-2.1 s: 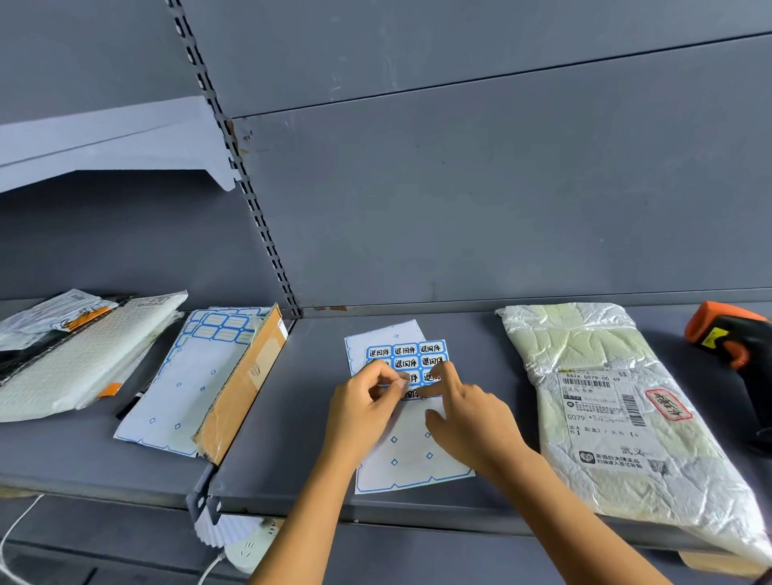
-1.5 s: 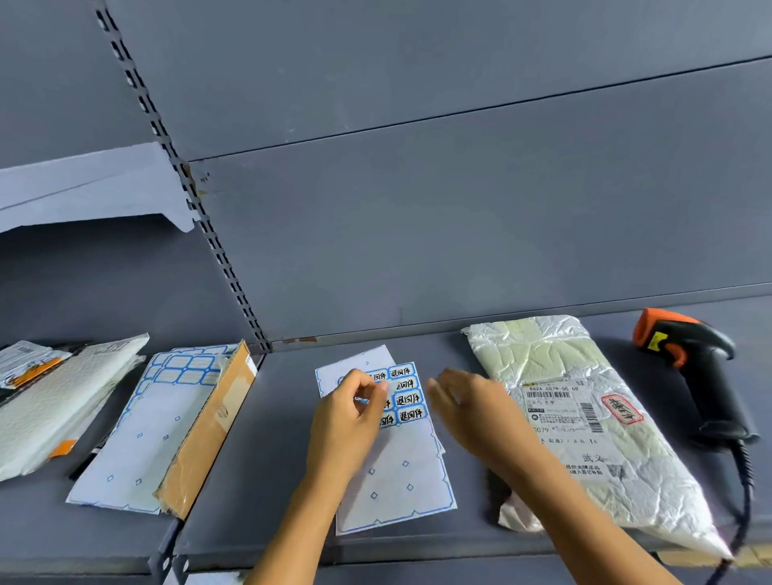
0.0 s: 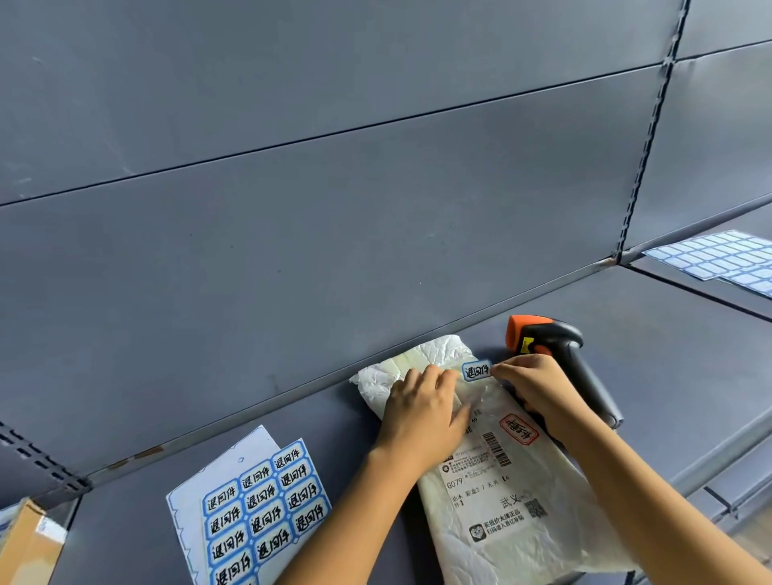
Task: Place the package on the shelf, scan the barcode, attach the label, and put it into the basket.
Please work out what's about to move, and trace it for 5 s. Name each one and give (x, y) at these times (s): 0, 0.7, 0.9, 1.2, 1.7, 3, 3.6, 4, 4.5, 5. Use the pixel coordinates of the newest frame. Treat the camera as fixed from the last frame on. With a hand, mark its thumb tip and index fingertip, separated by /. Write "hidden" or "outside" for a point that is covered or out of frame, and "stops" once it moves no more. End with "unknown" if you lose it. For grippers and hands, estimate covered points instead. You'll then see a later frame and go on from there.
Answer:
white plastic mailer package: (485, 464) (485, 464) (485, 464) (485, 464) (487, 471) outside hidden hidden hidden hidden
blue-bordered sticker label: (476, 370) (483, 372) (477, 374) (476, 375) (481, 376) outside hidden hidden hidden hidden
left hand: (471, 402)/(453, 388) (469, 395)/(475, 356) (470, 394)/(477, 360) (472, 394)/(479, 362) (435, 413)/(391, 390) outside/(770, 567) outside unknown
right hand: (490, 372)/(493, 386) (493, 372)/(487, 378) (495, 372)/(488, 376) (507, 374)/(496, 377) (574, 371)/(572, 386) outside unknown

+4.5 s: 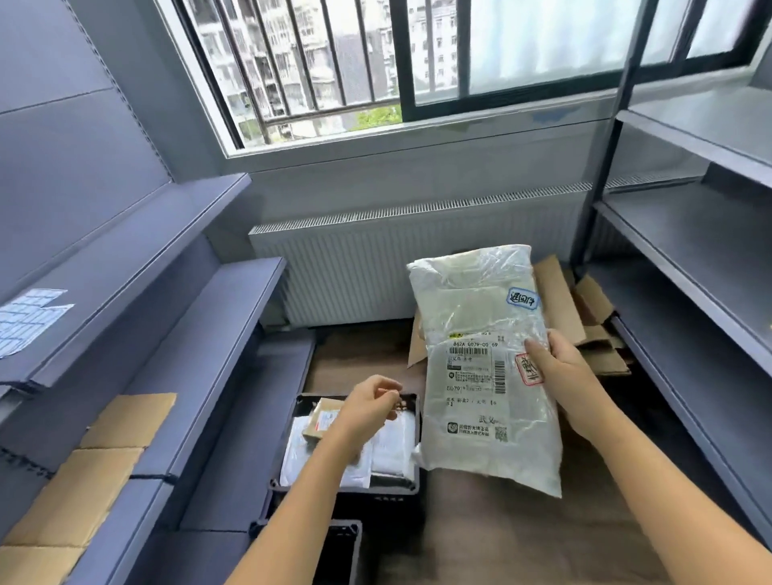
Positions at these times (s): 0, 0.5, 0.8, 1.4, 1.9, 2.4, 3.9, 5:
white plastic mailer package: (482, 368) (411, 278) (356, 264) (274, 309) (340, 410) (347, 446) (282, 483) (282, 483)
blue-bordered sticker label: (522, 298) (432, 233) (368, 229) (249, 287) (322, 396) (349, 430) (306, 458) hidden
left hand: (393, 392)/(403, 388) (366, 307)/(371, 309) (332, 290)/(331, 297) (280, 340)/(275, 344) (356, 432)/(351, 441) (380, 473)/(377, 478) outside outside
right hand: (522, 336)/(516, 337) (435, 258)/(431, 260) (376, 250)/(374, 254) (297, 286)/(295, 292) (355, 374)/(357, 375) (378, 431)/(380, 433) (297, 583)/outside outside

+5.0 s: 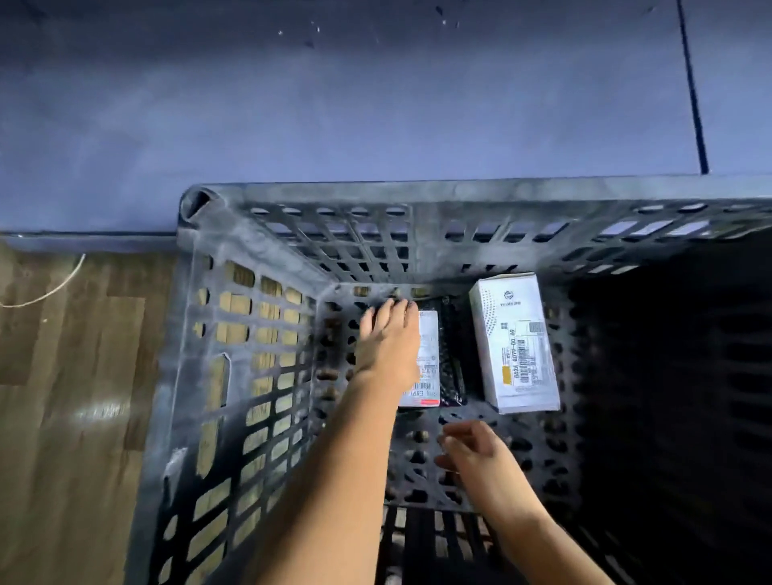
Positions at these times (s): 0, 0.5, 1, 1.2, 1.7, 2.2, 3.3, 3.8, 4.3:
small black bubble mailer: (422, 356) (399, 409) hidden hidden hidden hidden hidden hidden hidden
left hand: (408, 358)/(409, 293) (354, 387)/(331, 344) unknown
right hand: (446, 437)/(438, 431) (453, 544)/(450, 537) unknown

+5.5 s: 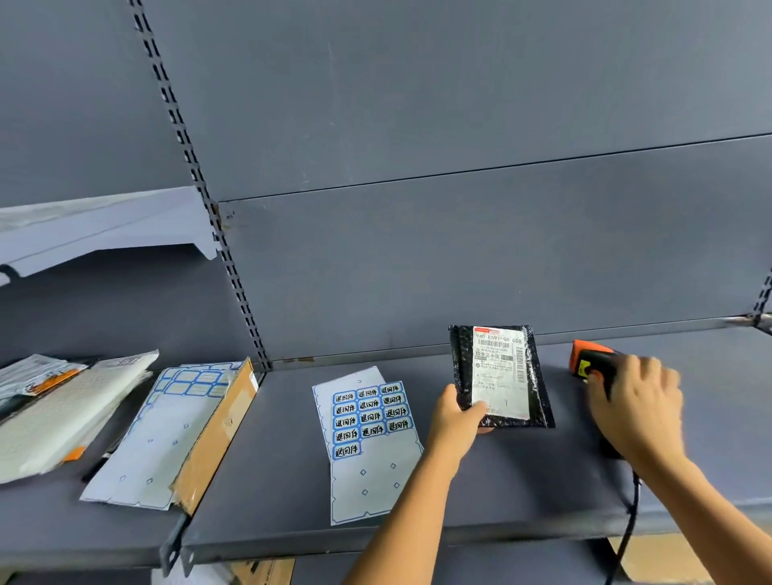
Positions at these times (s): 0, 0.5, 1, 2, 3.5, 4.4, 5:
small black bubble mailer: (501, 375) (495, 412) (492, 419) stops
left hand: (481, 405)/(481, 393) (409, 399)/(414, 409) (357, 448)/(353, 432) (354, 446)/(351, 445) (365, 449)/(349, 460) (367, 449)/(354, 431) (359, 450)/(351, 454)
right hand: (596, 380)/(619, 383) (519, 411)/(527, 418) (477, 399)/(469, 399) (371, 452)/(355, 429) (371, 448)/(363, 448) (379, 440)/(379, 435) (378, 442)/(379, 437)

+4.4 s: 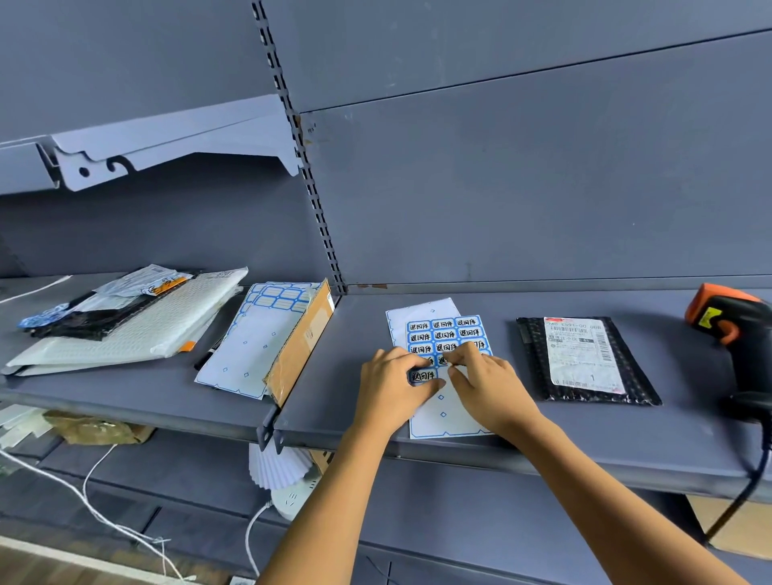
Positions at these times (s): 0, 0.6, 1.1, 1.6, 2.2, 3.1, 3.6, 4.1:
blue-bordered sticker label: (423, 375) (423, 375) (420, 370) (418, 365) (405, 359) (484, 342) (511, 328) (643, 334)
left hand: (439, 373)/(427, 356) (432, 373)/(423, 376) (423, 363)/(412, 371) (412, 355)/(403, 367) (399, 350)/(394, 361) (465, 332)/(462, 340) (506, 333)/(497, 336) (552, 358)/(560, 357)
right hand: (452, 367)/(452, 362) (451, 368)/(452, 364) (450, 372)/(453, 367) (449, 371)/(453, 365) (448, 373)/(451, 364) (484, 324)/(512, 324) (523, 334)/(546, 323) (673, 344)/(687, 325)

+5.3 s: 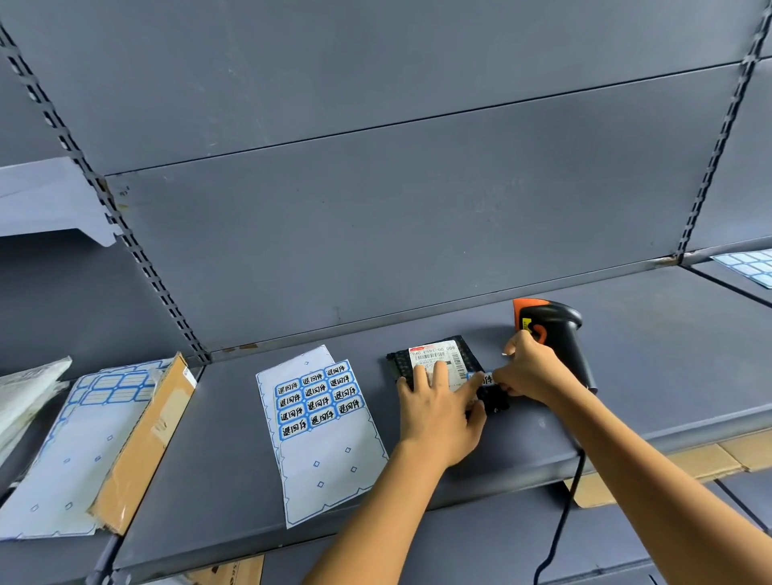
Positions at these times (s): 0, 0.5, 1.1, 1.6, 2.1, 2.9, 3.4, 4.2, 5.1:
small black bubble mailer: (439, 372) (439, 372) (446, 367) (649, 415) hidden hidden outside outside outside
blue-bordered sticker label: (485, 379) (483, 379) (480, 370) (711, 419) hidden hidden outside outside outside
left hand: (475, 404)/(473, 386) (473, 403)/(469, 380) (455, 394)/(435, 355) (547, 459)/(504, 401) outside unknown
right hand: (498, 374)/(505, 354) (508, 362)/(509, 359) (479, 397)/(504, 374) (724, 468)/(766, 440) unknown

